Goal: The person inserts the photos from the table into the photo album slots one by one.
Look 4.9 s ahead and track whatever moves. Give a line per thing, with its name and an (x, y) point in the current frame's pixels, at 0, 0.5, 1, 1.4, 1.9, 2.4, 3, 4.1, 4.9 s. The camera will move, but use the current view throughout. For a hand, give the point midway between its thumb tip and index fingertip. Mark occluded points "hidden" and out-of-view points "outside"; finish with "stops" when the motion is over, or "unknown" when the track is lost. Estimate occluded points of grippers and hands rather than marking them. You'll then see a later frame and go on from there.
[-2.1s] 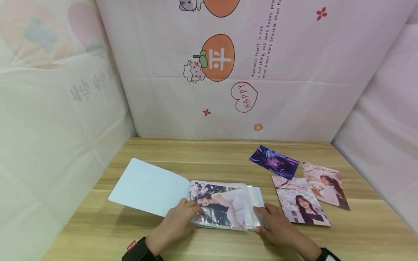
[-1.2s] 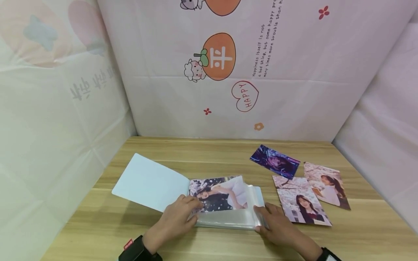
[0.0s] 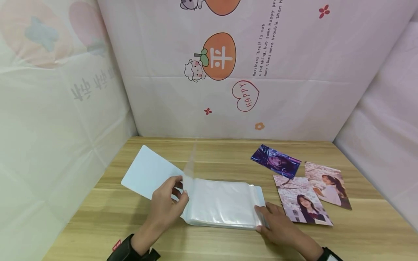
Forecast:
left hand: (189, 186) (172, 175) (148, 178) (136, 187) (133, 202) (136, 215) (139, 221) stops

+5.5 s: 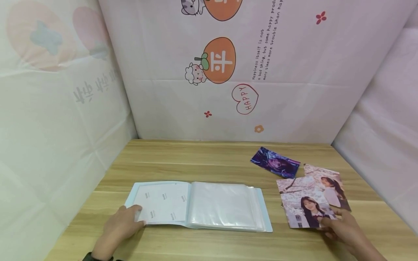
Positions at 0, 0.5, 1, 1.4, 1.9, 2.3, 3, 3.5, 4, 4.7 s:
photo of girl in dark uniform under cherry blossoms: (305, 202) (315, 199) (326, 192) (326, 187) (297, 189) (262, 191) (227, 197) (216, 198) (211, 200) (206, 202)
right hand: (326, 217) (342, 209) (357, 202) (358, 199) (325, 188) (291, 187) (253, 192) (239, 187) (234, 189) (233, 191)

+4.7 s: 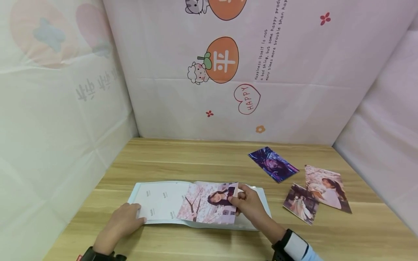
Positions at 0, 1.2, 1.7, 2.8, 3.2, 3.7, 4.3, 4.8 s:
photo of girl in dark uniform under cherry blossoms: (209, 202) (209, 202) (208, 202) (199, 202) (194, 203) (189, 203) (182, 202) (174, 202)
right hand: (235, 191) (237, 186) (237, 188) (228, 192) (224, 194) (219, 194) (216, 196) (208, 199)

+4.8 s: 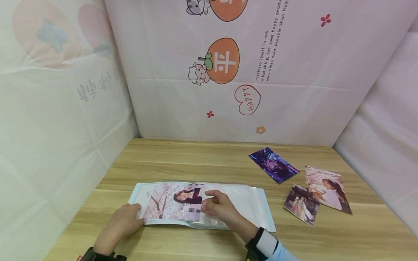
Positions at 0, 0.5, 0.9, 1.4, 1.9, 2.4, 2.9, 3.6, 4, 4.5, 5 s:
photo of girl in dark uniform under cherry blossoms: (174, 202) (168, 201) (163, 201) stops
right hand: (209, 199) (199, 200) (192, 202) (188, 203) (189, 203) (214, 196) (250, 190) (290, 194) (308, 207) stops

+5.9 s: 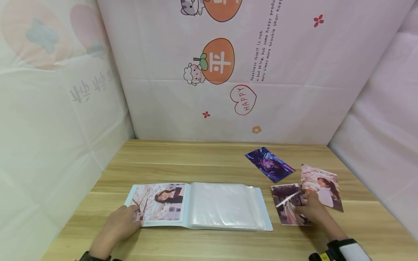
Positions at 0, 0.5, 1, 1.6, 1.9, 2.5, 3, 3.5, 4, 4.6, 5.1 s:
small dark photo of figure in pale robe: (291, 204) (289, 203) (282, 192) (254, 190) (241, 190) (221, 199) (218, 201) (215, 201) (213, 201) (209, 199) (178, 190)
left hand: (144, 217) (145, 216) (145, 211) (178, 198) (197, 192) (210, 181) (211, 184) (209, 183) (206, 184) (202, 183) (170, 182)
right hand: (304, 203) (304, 200) (297, 190) (270, 188) (256, 188) (236, 195) (233, 197) (243, 193) (261, 201) unknown

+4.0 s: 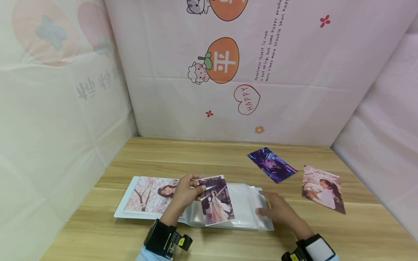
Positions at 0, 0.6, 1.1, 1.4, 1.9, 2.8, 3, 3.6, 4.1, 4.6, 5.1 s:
small dark photo of figure in pale robe: (215, 200) (212, 198) (181, 188) (172, 187) (177, 188) (177, 188) (180, 189) (183, 192) (189, 194) (196, 195) (204, 198)
left hand: (209, 182) (204, 181) (173, 180) (163, 181) (167, 184) (166, 188) (168, 188) (168, 192) (174, 191) (179, 193) (188, 196)

